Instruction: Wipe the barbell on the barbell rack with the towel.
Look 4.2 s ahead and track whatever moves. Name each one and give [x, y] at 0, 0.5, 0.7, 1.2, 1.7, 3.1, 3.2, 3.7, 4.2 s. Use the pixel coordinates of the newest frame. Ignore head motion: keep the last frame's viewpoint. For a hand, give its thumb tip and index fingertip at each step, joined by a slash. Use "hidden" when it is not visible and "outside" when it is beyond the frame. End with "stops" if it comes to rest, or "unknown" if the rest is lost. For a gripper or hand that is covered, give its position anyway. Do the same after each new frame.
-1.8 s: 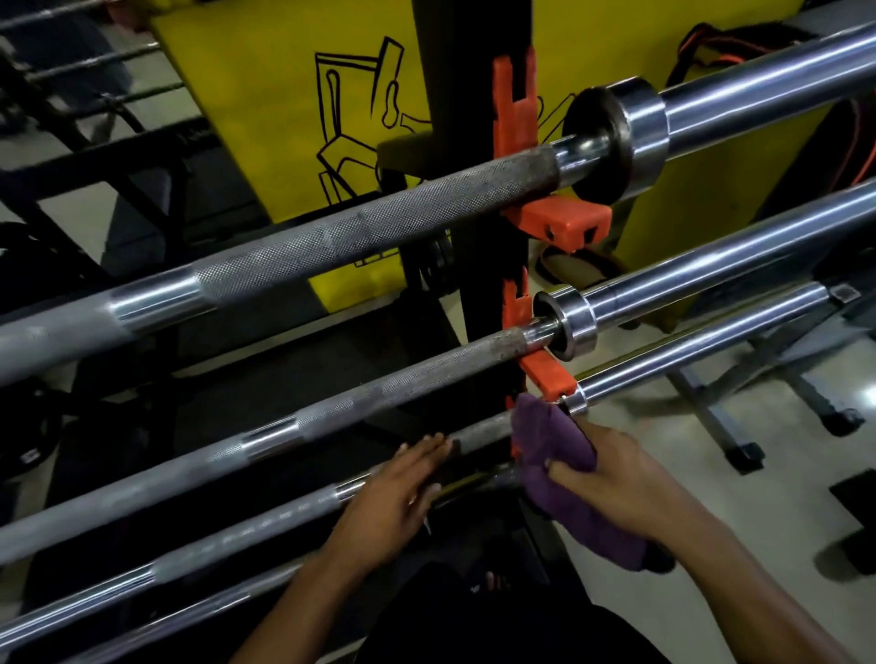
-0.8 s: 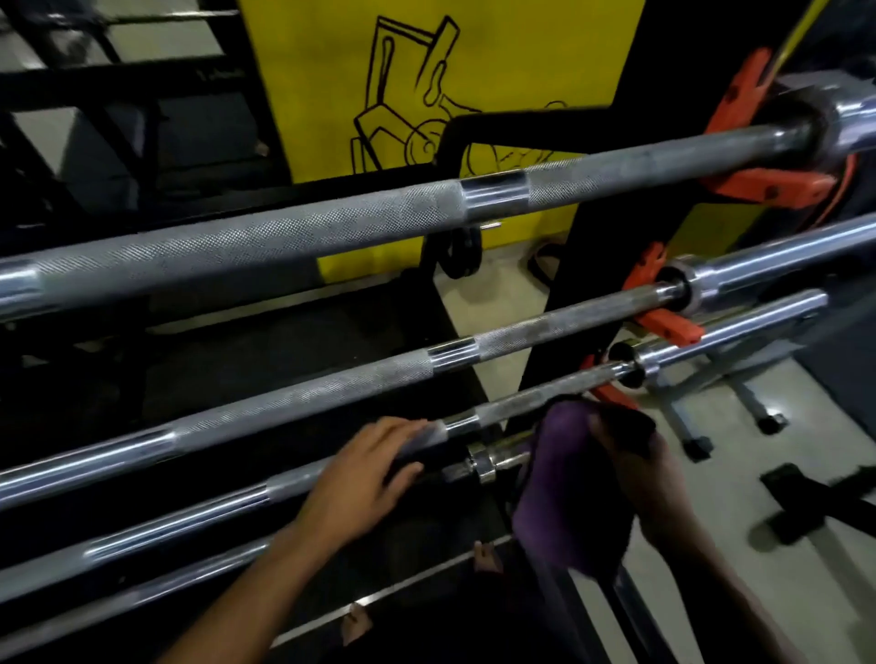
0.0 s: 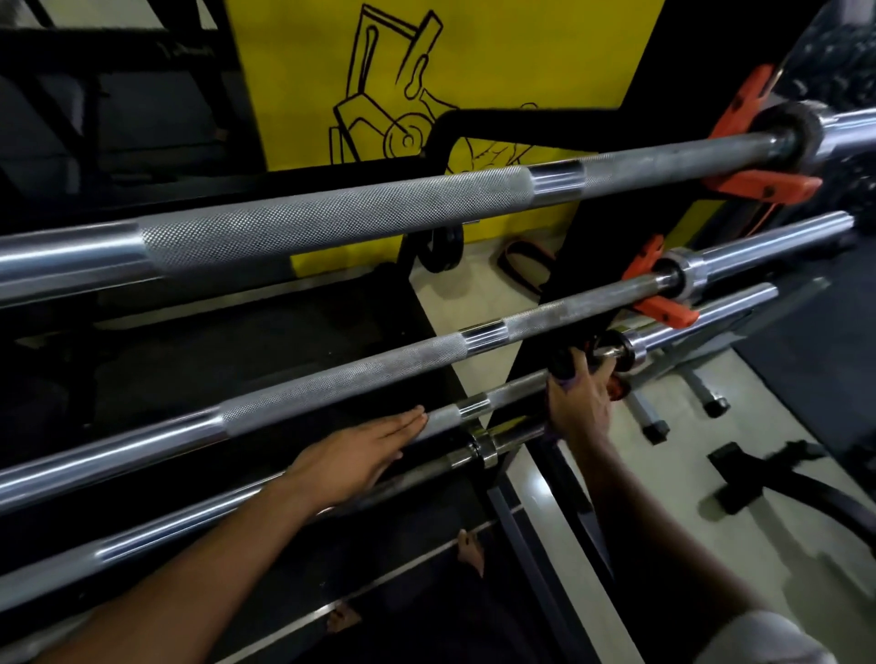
purple towel: [568, 372] [524, 401] [582, 385] [498, 391] [576, 390] [492, 499] [492, 493] [494, 505] [524, 519]
left hand: [399, 453]/[425, 410] [400, 453]/[426, 410] [400, 455]/[426, 410] [401, 452]/[430, 414] [401, 450]/[429, 413] [448, 496]/[452, 452] [446, 492]/[450, 446] [477, 519]/[482, 431] [494, 456]/[499, 450]
right hand: [538, 377]/[556, 355] [515, 389]/[525, 364] [571, 365]/[589, 348] [482, 415]/[487, 379] [578, 366]/[581, 346] [542, 492]/[542, 464] [547, 476]/[549, 464] [532, 494]/[519, 494] [568, 475]/[574, 453]

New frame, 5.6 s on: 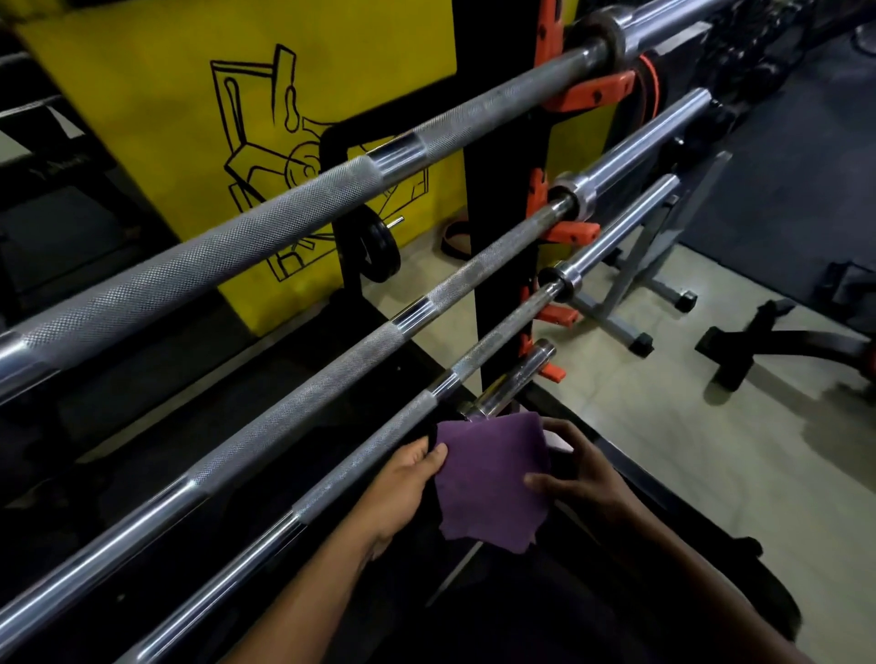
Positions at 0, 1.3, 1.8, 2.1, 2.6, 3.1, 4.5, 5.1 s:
purple towel: [493, 479] [508, 447] [495, 460] [493, 457] [513, 466] [523, 457] [519, 339] [504, 343]
left hand: [448, 447]/[467, 443] [505, 481]/[498, 433] [483, 498]/[470, 448] [472, 484]/[455, 460] [476, 496]/[457, 477] [500, 436]/[496, 436] [393, 438]/[428, 394] [397, 437]/[429, 395]
right hand: [525, 480]/[528, 430] [520, 430]/[518, 410] [502, 435]/[500, 436] [512, 415]/[514, 428] [560, 414]/[555, 427] [571, 452]/[552, 420] [558, 315]/[541, 309] [545, 313]/[518, 306]

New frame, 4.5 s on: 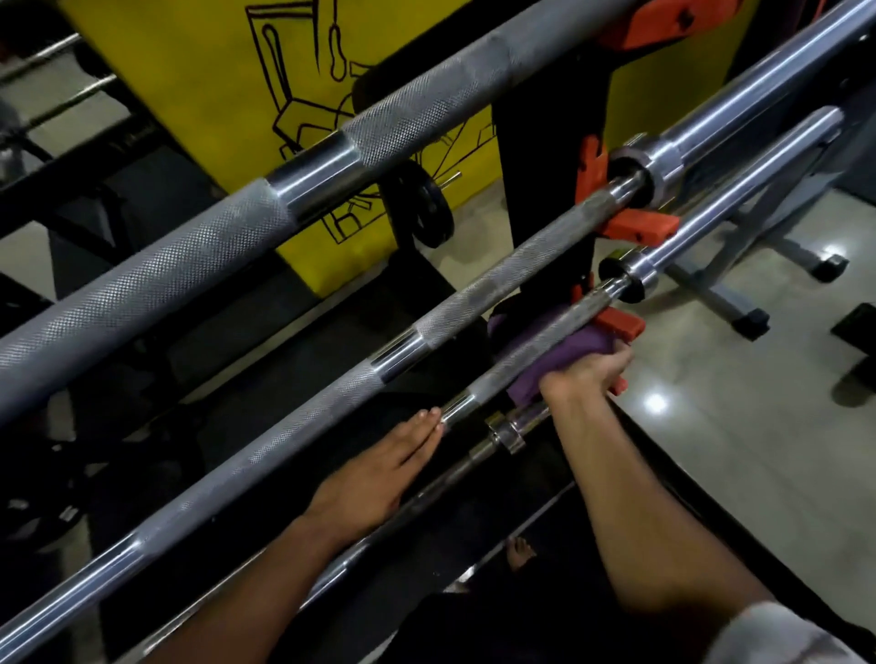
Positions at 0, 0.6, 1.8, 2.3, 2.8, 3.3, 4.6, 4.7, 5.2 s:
purple towel: [558, 356] [539, 361] [499, 364] [433, 410] [548, 457] [501, 476] [410, 438] [414, 441] [400, 460]
left hand: [390, 471]/[437, 421] [397, 468]/[438, 422] [371, 519]/[385, 452] [386, 501]/[374, 448] [388, 483]/[373, 449] [387, 485]/[369, 446] [259, 551]/[213, 560] [258, 550]/[213, 559] [242, 565]/[189, 577]
right hand: [615, 328]/[591, 320] [597, 325]/[559, 316] [429, 408]/[430, 394] [413, 407]/[412, 398] [509, 416]/[505, 433] [475, 422]/[465, 437] [400, 393]/[383, 399] [398, 391]/[386, 399] [437, 474]/[386, 426]

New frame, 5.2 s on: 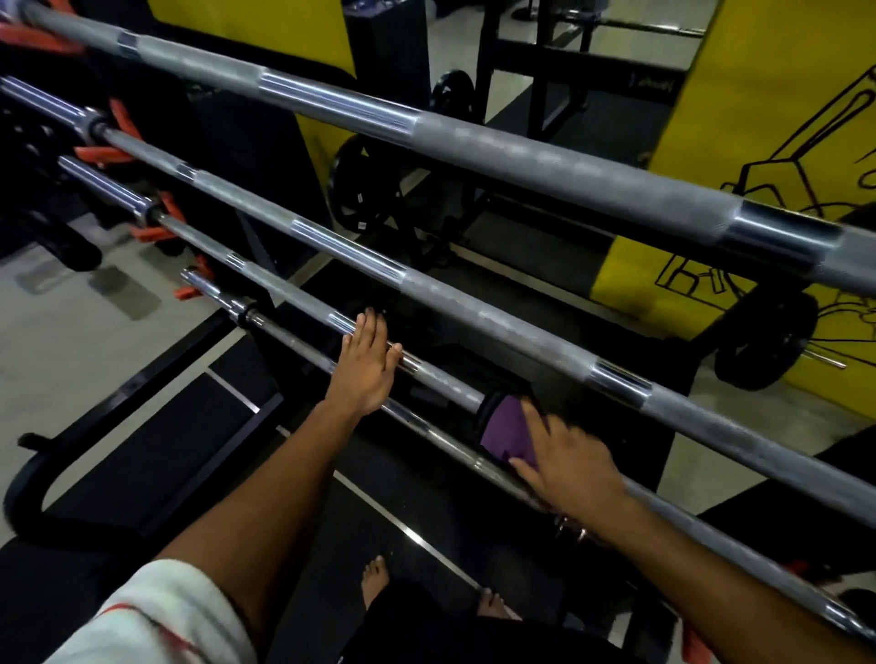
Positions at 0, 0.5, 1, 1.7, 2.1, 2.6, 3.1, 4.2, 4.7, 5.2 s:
purple towel: [509, 427] [429, 379] [485, 414] [411, 372] [342, 332] [321, 317] [348, 332] [255, 377] [327, 394] [412, 467]
left hand: [396, 345]/[377, 315] [379, 338]/[361, 310] [376, 339]/[361, 311] [312, 329]/[304, 292] [298, 336]/[300, 294] [295, 318]/[304, 289] [299, 307]/[317, 284] [261, 350]/[300, 349] [303, 387]/[328, 385] [450, 334]/[505, 326]
right hand: [512, 465]/[531, 404] [425, 404]/[425, 346] [487, 438]/[478, 378] [401, 379]/[402, 329] [351, 353]/[349, 308] [316, 331]/[324, 293] [339, 332]/[367, 320] [273, 394]/[279, 385] [336, 443]/[350, 433] [434, 522]/[440, 469]

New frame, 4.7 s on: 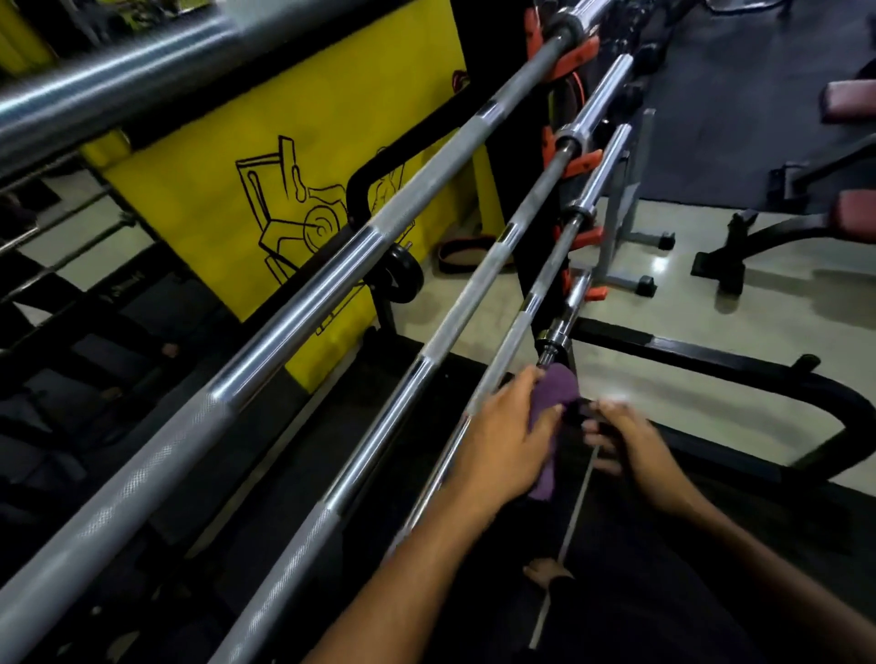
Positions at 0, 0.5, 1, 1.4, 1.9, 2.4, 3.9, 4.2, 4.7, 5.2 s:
purple towel: [553, 418] [569, 398] [510, 359] [518, 338] [498, 380] [498, 374] [431, 489] [456, 431] [436, 542] [377, 571]
left hand: [568, 406]/[559, 385] [485, 321]/[485, 275] [463, 326]/[479, 280] [469, 318]/[477, 275] [470, 319]/[476, 276] [468, 317]/[474, 276] [324, 539]/[339, 480] [328, 538]/[340, 479] [283, 598]/[291, 540] outside/[225, 631]
right hand: [594, 401]/[573, 412] [606, 371]/[567, 369] [509, 348]/[491, 346] [541, 306]/[516, 319] [519, 347]/[489, 359] [517, 346]/[480, 355] [464, 459]/[426, 484] [481, 407]/[461, 429] [425, 513]/[433, 508] [370, 579]/[383, 545]

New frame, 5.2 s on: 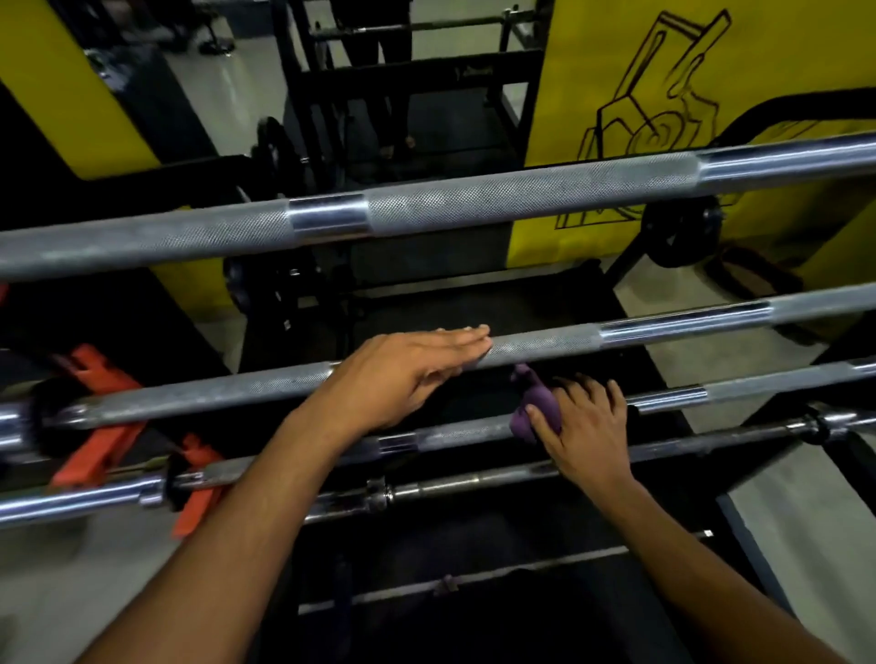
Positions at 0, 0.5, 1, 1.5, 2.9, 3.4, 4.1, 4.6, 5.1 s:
purple towel: [539, 411] [565, 403] [533, 413] [480, 422] [470, 480] [541, 488] [489, 423] [456, 427] [534, 425]
left hand: [454, 365]/[487, 336] [453, 368]/[489, 337] [432, 365]/[491, 336] [441, 370]/[489, 337] [445, 374]/[492, 339] [445, 376]/[492, 338] [439, 367]/[485, 334] stops
right hand: [536, 409]/[552, 401] [578, 384]/[587, 384] [524, 408]/[543, 404] [474, 405]/[501, 412] [497, 461]/[484, 481] [570, 466]/[554, 450] [532, 418]/[497, 411] [498, 424]/[469, 418] [574, 404]/[551, 411]

